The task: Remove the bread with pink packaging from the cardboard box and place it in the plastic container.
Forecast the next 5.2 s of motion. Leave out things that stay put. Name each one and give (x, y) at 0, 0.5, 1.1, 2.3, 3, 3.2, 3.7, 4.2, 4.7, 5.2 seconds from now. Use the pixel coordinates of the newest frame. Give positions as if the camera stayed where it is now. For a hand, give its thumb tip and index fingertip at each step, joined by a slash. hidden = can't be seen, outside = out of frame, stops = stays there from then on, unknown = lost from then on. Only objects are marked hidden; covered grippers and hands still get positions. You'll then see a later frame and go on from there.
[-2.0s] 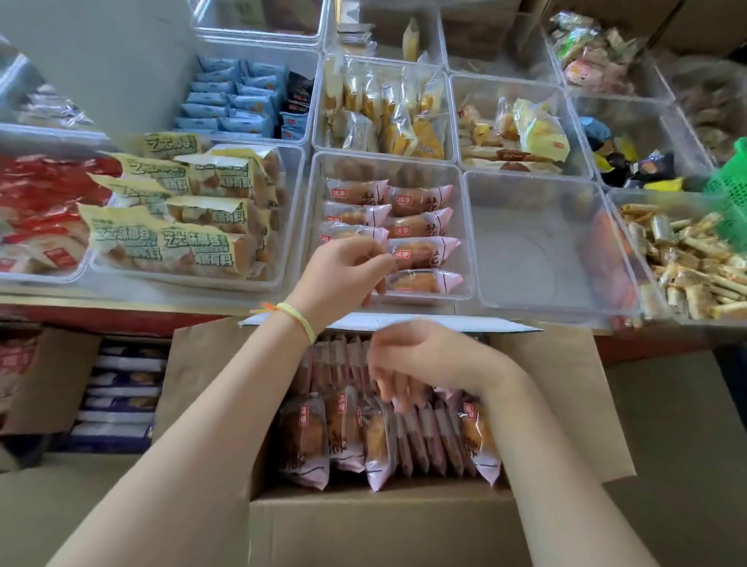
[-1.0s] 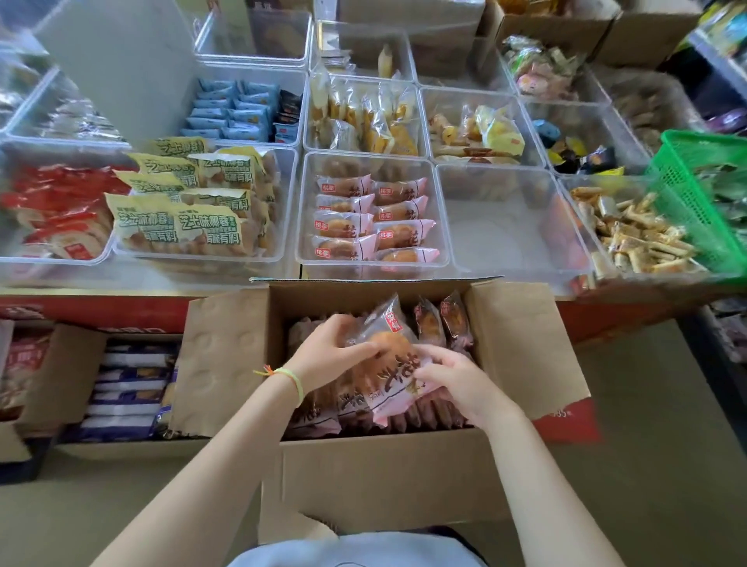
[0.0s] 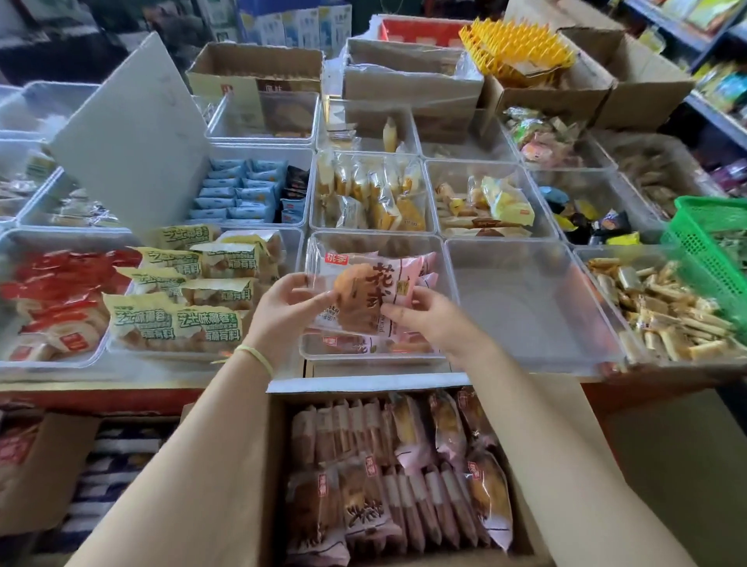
bread in pink packaging: (371, 293) (356, 240) (354, 248) stops
bread in pink packaging: (366, 500) (366, 500) (366, 500) (362, 506) (377, 469) (385, 412) (430, 259) (408, 248) stops
left hand: (341, 292)/(322, 281) (322, 304)/(306, 287) (318, 315)/(296, 281) (324, 471)/(335, 473) (360, 467)/(365, 451) (365, 414)/(376, 393) (366, 302)/(364, 289) (391, 351)/(390, 347) (390, 350)/(389, 345) (361, 403)/(363, 432)
right hand: (381, 308)/(384, 301) (358, 253)/(371, 245) (377, 255)/(381, 243) (354, 522)/(364, 523) (401, 464)/(390, 455) (417, 394)/(407, 394) (426, 268)/(437, 261) (418, 249)/(438, 237) (405, 263)/(399, 264) (360, 466)/(358, 482)

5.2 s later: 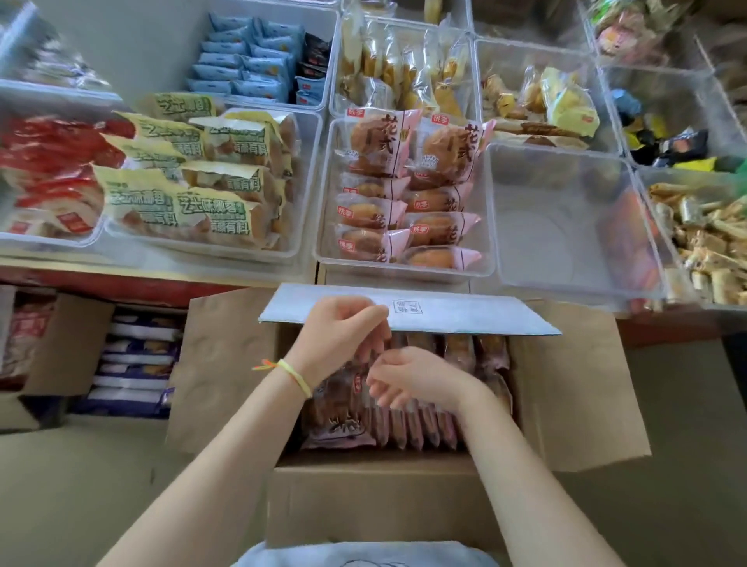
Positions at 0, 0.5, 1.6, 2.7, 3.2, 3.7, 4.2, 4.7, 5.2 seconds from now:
bread in pink packaging: (336, 413) (331, 426) (388, 226) (370, 155) stops
bread in pink packaging: (459, 351) (459, 351) (459, 351) (459, 351) (462, 363) (467, 378) (503, 358) (450, 218) (450, 165)
left hand: (382, 309)/(382, 338) (328, 383)/(339, 388) (367, 226)/(361, 203) (375, 189)/(387, 180) (437, 371)/(452, 375) (442, 375)/(452, 342) (492, 346)/(484, 322) (409, 210)/(407, 212) (424, 176)/(418, 163)
right hand: (373, 371)/(369, 386) (313, 417)/(338, 411) (396, 244)/(402, 235) (402, 216)/(386, 226) (458, 386)/(455, 381) (481, 364)/(473, 362) (568, 307)/(533, 312) (455, 203)/(466, 205) (456, 172)/(476, 163)

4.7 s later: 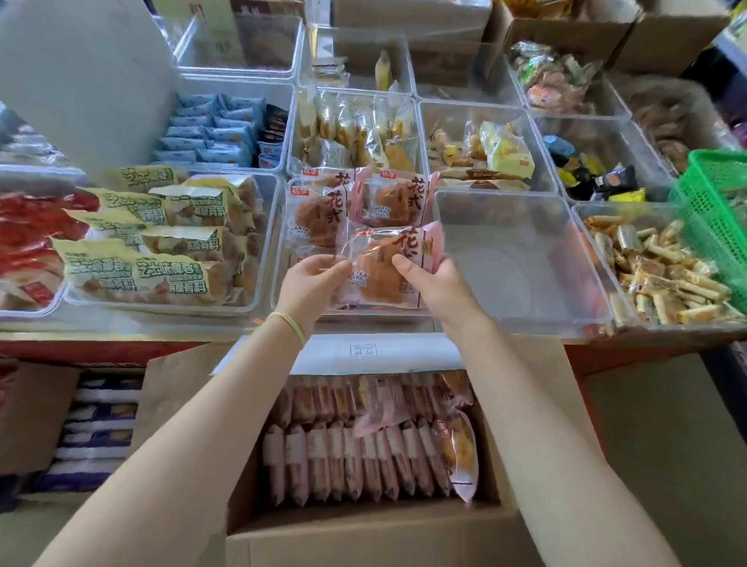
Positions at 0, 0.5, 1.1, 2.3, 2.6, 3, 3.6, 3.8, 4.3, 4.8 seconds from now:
bread in pink packaging: (391, 267) (397, 216) stops
bread in pink packaging: (383, 404) (383, 404) (383, 404) (369, 391) (392, 388) (335, 226) (326, 242) stops
bread in pink packaging: (459, 450) (459, 450) (459, 450) (459, 450) (459, 450) (459, 450) (459, 450) (459, 450) (459, 450) (451, 435)
cardboard box flap: (364, 353) (364, 353) (364, 353) (359, 301) (360, 317) stops
left hand: (353, 262)/(351, 264) (372, 227)/(367, 215) (359, 299)/(367, 304) (341, 360)/(350, 328) (360, 338)/(364, 342) (310, 234)/(291, 222) (298, 246)/(284, 257) (301, 251)/(295, 252) (357, 302)/(371, 308) (403, 417)/(409, 430)
right hand: (392, 254)/(408, 252) (403, 221)/(422, 211) (382, 383)/(386, 412) (357, 406)/(392, 374) (398, 391)/(373, 393) (363, 223)/(357, 242) (331, 255)/(352, 245) (338, 253)/(361, 241) (411, 297)/(392, 306) (449, 462)/(476, 427)

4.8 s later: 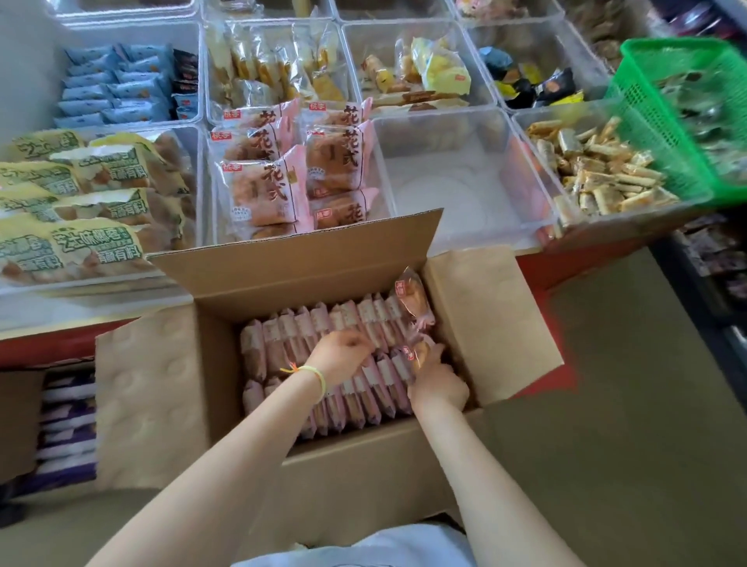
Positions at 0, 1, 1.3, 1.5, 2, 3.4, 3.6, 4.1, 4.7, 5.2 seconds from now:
bread in pink packaging: (420, 354) (370, 198) (361, 132) (345, 181) (343, 186) stops
bread in pink packaging: (413, 300) (413, 300) (413, 300) (413, 300) (413, 300) (340, 307) (329, 297) (307, 290) (276, 207) (268, 212)
left hand: (367, 342)/(376, 353) (334, 214)/(323, 194) (284, 188)/(289, 198) (280, 197)/(282, 216) (285, 198)/(286, 205) (321, 276)/(322, 278) (290, 258)/(299, 272) (233, 257)/(249, 267) (179, 175)/(185, 195) (206, 202)/(206, 210)
right hand: (421, 378)/(443, 343) (377, 223)/(384, 205) (362, 148)/(381, 131) (349, 182)/(364, 168) (362, 152)/(377, 135) (362, 263)/(354, 262) (359, 258)/(359, 265) (361, 242)/(358, 268) (354, 149)/(351, 170) (313, 179)/(311, 178)

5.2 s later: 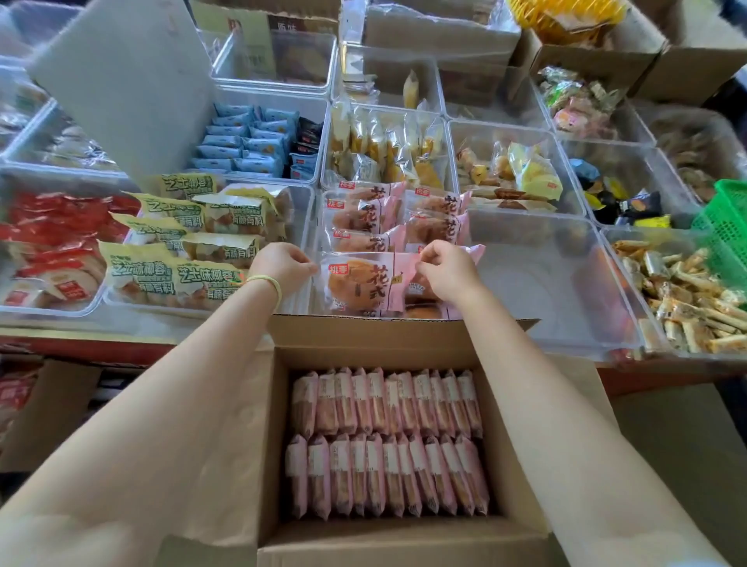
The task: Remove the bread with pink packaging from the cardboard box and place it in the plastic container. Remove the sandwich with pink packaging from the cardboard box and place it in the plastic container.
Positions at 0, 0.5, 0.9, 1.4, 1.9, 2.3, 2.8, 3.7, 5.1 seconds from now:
sandwich in pink packaging: (472, 474) (472, 474) (472, 474) hidden hidden hidden (487, 498) (667, 325) (499, 244)
sandwich in pink packaging: (456, 475) (456, 475) (456, 475) hidden hidden hidden (475, 485) (604, 338) (541, 310)
left hand: (315, 264)/(313, 271) (313, 257)/(317, 263) (383, 392)/(391, 396) (447, 541)/(403, 501) (444, 552)/(395, 521) (445, 549)/(398, 516) (430, 445)/(438, 457) (608, 327)/(589, 321) (547, 302)/(530, 308)
right hand: (417, 264)/(417, 264) (428, 255)/(420, 253) (415, 425)/(413, 443) (448, 471)/(449, 425) (462, 449)/(468, 441) (453, 455)/(462, 444) (482, 473)/(472, 458) (653, 324)/(624, 313) (537, 270)/(528, 281)

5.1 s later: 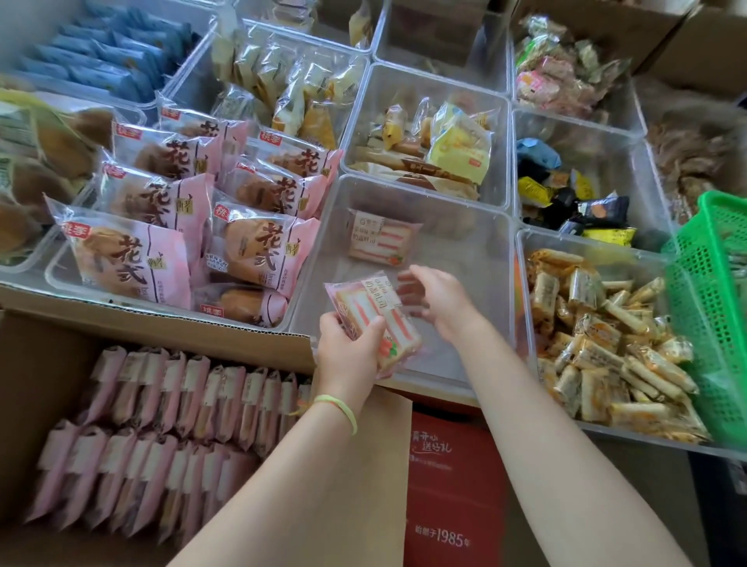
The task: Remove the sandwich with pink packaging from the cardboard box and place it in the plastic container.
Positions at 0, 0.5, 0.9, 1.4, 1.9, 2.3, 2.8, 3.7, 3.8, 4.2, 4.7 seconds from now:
sandwich in pink packaging: (372, 320) (400, 263) (382, 254) (375, 252) stops
sandwich in pink packaging: hidden hidden hidden hidden hidden (298, 398) (294, 401) (353, 444) (385, 427) (410, 266) (373, 270)
sandwich in pink packaging: hidden hidden hidden hidden hidden (279, 389) (274, 391) (290, 440) (320, 439) (370, 413) (365, 395)
left hand: (381, 311)/(359, 316) (418, 338)/(388, 359) (432, 366)/(400, 352) (402, 366)/(402, 354) (192, 488)/(190, 509) (147, 502)/(150, 522) (153, 504)/(155, 526) (289, 434)/(318, 415) (322, 429)/(339, 411) (371, 400)/(373, 384) (360, 385)/(363, 373)
right hand: (408, 267)/(396, 280) (425, 279)/(411, 270) (401, 263)/(419, 255) (406, 309)/(409, 338) (221, 439)/(253, 413) (251, 408)/(275, 376) (243, 428)/(273, 380) (321, 500)/(338, 422) (370, 478)/(377, 420) (417, 297)/(423, 285) (390, 274)/(398, 259)

